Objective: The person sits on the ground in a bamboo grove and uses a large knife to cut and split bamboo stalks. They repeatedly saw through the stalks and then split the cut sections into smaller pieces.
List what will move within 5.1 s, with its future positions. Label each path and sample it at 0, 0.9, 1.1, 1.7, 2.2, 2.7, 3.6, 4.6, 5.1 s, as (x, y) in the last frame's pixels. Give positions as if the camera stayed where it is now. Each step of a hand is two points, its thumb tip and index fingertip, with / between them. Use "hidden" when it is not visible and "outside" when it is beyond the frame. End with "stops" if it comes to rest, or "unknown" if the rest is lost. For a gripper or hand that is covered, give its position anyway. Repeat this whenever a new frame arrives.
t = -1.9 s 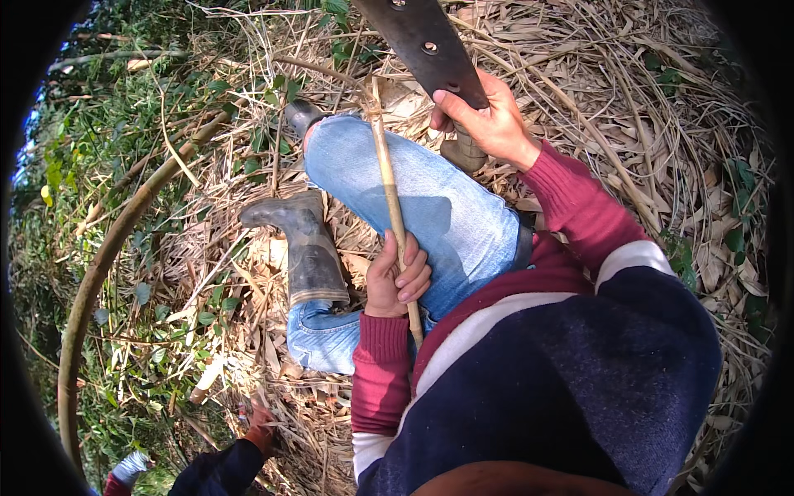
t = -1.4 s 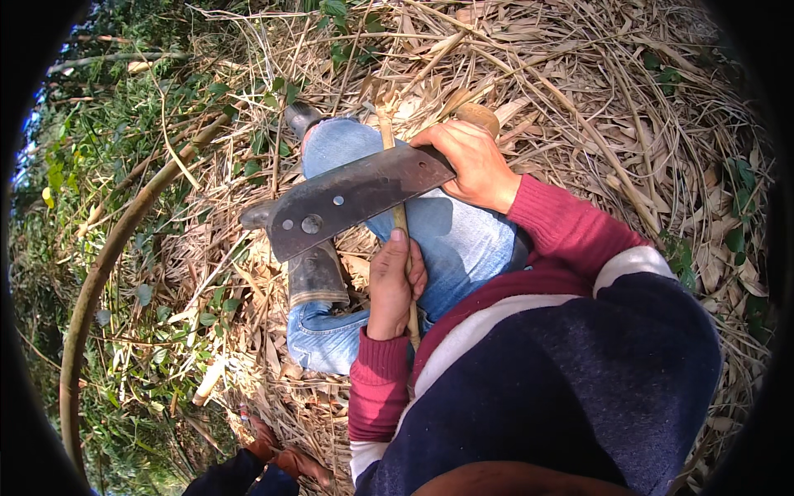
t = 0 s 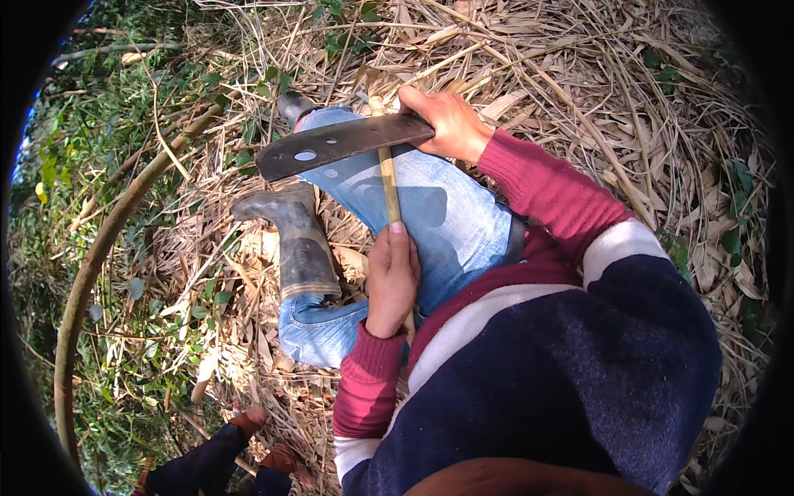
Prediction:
large knife with holes in the blade: (354, 138) (345, 147) (350, 154) (348, 150) (371, 66) (350, 150) (343, 128) (354, 89) (344, 126)
left hand: (396, 224)/(412, 250) (398, 228)/(411, 252) (400, 229)/(413, 252) (400, 225)/(411, 249) (380, 223)/(411, 241) stops
right hand: (402, 132)/(407, 108) (400, 141)/(409, 120) (400, 137)/(412, 119) (399, 135)/(408, 111) (411, 115)/(402, 103) (432, 138)/(406, 113) (425, 133)/(404, 114) (414, 119)/(401, 111) (408, 156)/(398, 118)

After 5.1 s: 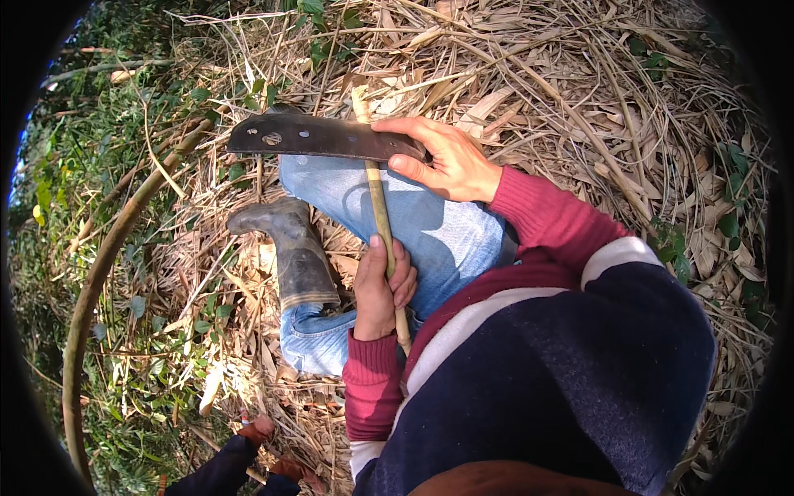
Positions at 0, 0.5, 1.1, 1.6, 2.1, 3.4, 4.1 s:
large knife with holes in the blade: (329, 138) (340, 157) (310, 133) (332, 145) (311, 135) (308, 131) (321, 135)
left hand: (371, 236)/(401, 254) (373, 235)/(402, 254) (363, 230)/(389, 249) (375, 234)/(386, 253) (386, 223)/(388, 235) (374, 227)/(385, 237) (385, 224)/(382, 231)
right hand: (394, 164)/(382, 125) (401, 160)/(385, 127) (369, 150)/(362, 126) (396, 152)/(379, 119) (367, 148)/(362, 117) (361, 143)/(361, 117) (380, 142)/(378, 117)

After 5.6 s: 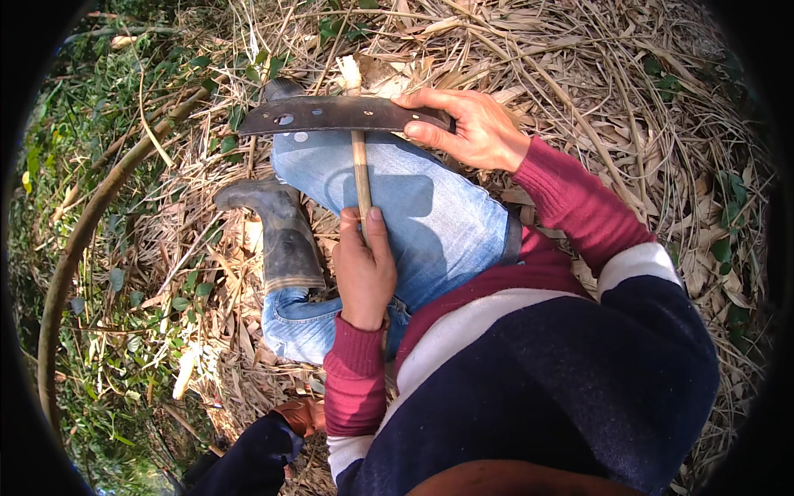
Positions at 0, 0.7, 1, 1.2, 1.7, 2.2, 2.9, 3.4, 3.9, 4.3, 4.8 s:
large knife with holes in the blade: (344, 113) (310, 110) (295, 102) (324, 76) (344, 104) (330, 105) (343, 110) (322, 108) (292, 110) (324, 105) (317, 118)
thin bamboo stick: (363, 202) (364, 199) (358, 197) (361, 222) (366, 204) (366, 202) (368, 198) (369, 197) (356, 205) (363, 218) (359, 203)
left hand: (374, 211)/(372, 218) (378, 202)/(373, 215) (371, 199)/(370, 208) (352, 207)/(372, 219) (374, 209)/(375, 219) (376, 205)/(374, 212) (379, 209)/(378, 216) (382, 201)/(379, 214) (368, 205)/(370, 217) (355, 215)/(378, 210) (356, 213)/(382, 217)
right hand: (409, 133)/(404, 105) (366, 131)/(370, 98) (356, 124)/(354, 97) (385, 86)/(397, 109) (409, 115)/(405, 93) (390, 122)/(381, 93) (412, 119)/(406, 89) (381, 120)/(385, 88) (351, 126)/(356, 103) (390, 116)/(378, 91) (379, 120)/(372, 94)

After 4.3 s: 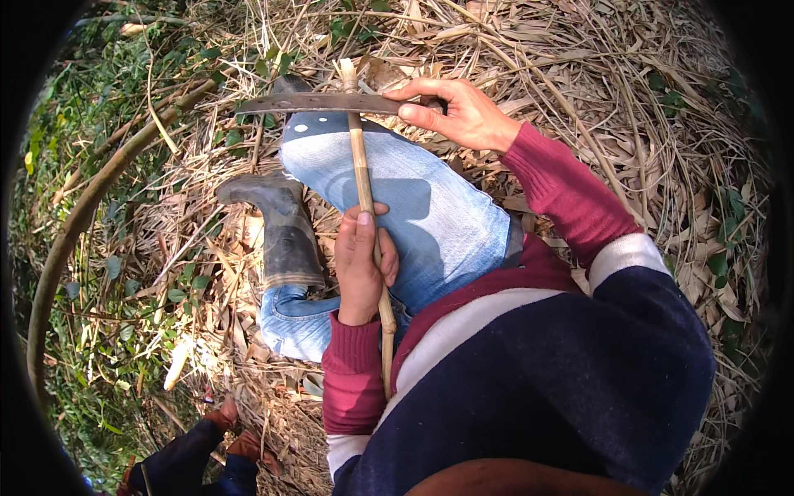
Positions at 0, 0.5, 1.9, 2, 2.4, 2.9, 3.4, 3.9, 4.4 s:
large knife with holes in the blade: (337, 103) (329, 116) (360, 114) (357, 110) (342, 109) (313, 114) (336, 83) (347, 105) (320, 103)
thin bamboo stick: (370, 217) (366, 203) (372, 201) (372, 201) (368, 201) (364, 198) (372, 213) stops
left hand: (362, 213)/(384, 210) (363, 212)/(388, 217) (382, 209)/(377, 210) (382, 208)/(376, 209) (379, 205)/(372, 207) (377, 201)/(371, 207) (364, 201)/(394, 204) (388, 205)/(393, 210) (384, 197)/(383, 208)
right hand: (402, 118)/(390, 94) (391, 121)/(384, 96) (422, 136)/(421, 98) (420, 134)/(418, 97) (402, 122)/(401, 94) (367, 131)/(370, 91) (404, 86)/(404, 103) (407, 116)/(406, 96) (378, 114)/(382, 92)

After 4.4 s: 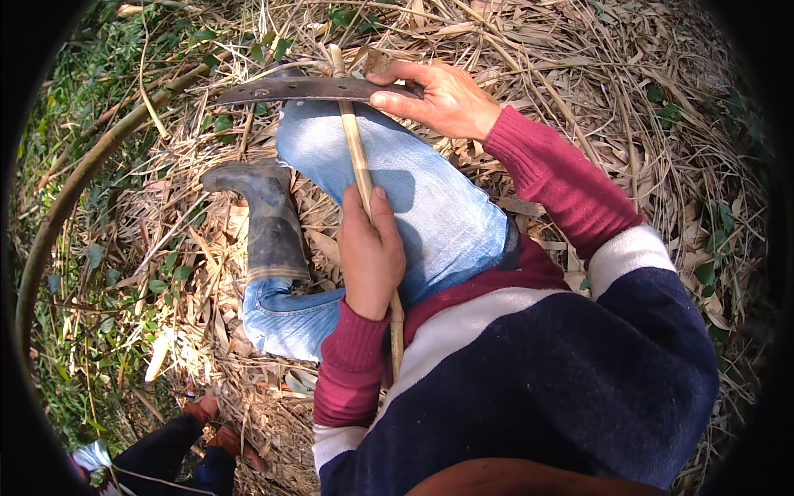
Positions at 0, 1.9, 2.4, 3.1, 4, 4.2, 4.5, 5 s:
large knife with holes in the blade: (318, 89) (334, 81) (364, 93) (346, 87) (341, 77) (352, 89) (369, 85) (352, 77)
thin bamboo stick: (368, 202) (363, 198) (375, 193) (371, 191) (366, 192) (371, 196) (377, 193) (377, 187)
left hand: (380, 191)/(377, 202) (362, 186)/(381, 195) (386, 193)/(378, 192) (382, 189)/(375, 197) (366, 186)/(387, 193) (382, 195)/(382, 199) (387, 193)/(381, 192) (391, 185)/(373, 190)
right hand: (378, 104)/(383, 83) (398, 97)/(394, 88) (430, 120)/(433, 95) (407, 108)/(414, 88) (412, 95)/(405, 87) (419, 111)/(420, 86) (437, 113)/(432, 90) (406, 97)/(416, 85)

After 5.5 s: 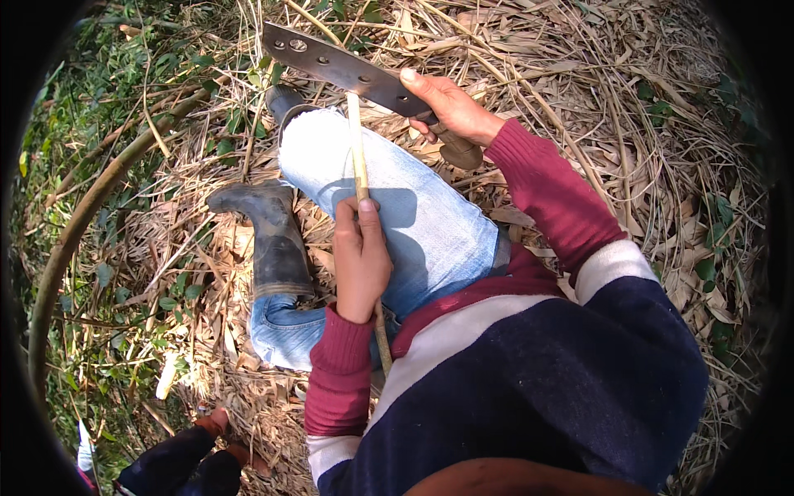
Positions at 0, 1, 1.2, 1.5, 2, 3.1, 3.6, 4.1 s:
large knife with holes in the blade: (350, 72) (343, 107) (330, 99) (331, 71) (351, 103) (361, 102) (328, 93) (345, 82)
left hand: (369, 201)/(373, 201) (371, 202)/(374, 209) (371, 196)/(373, 201) (366, 196)/(375, 206) (380, 207)/(382, 215) (377, 204)/(388, 206) (374, 193)/(378, 201) (362, 197)/(383, 206)
right hand: (406, 72)/(397, 108) (388, 121)/(409, 101) (378, 112)/(400, 93) (379, 73)/(391, 90) (406, 114)/(418, 95) (415, 116)/(428, 101) (377, 108)/(398, 95) (411, 94)/(419, 98)

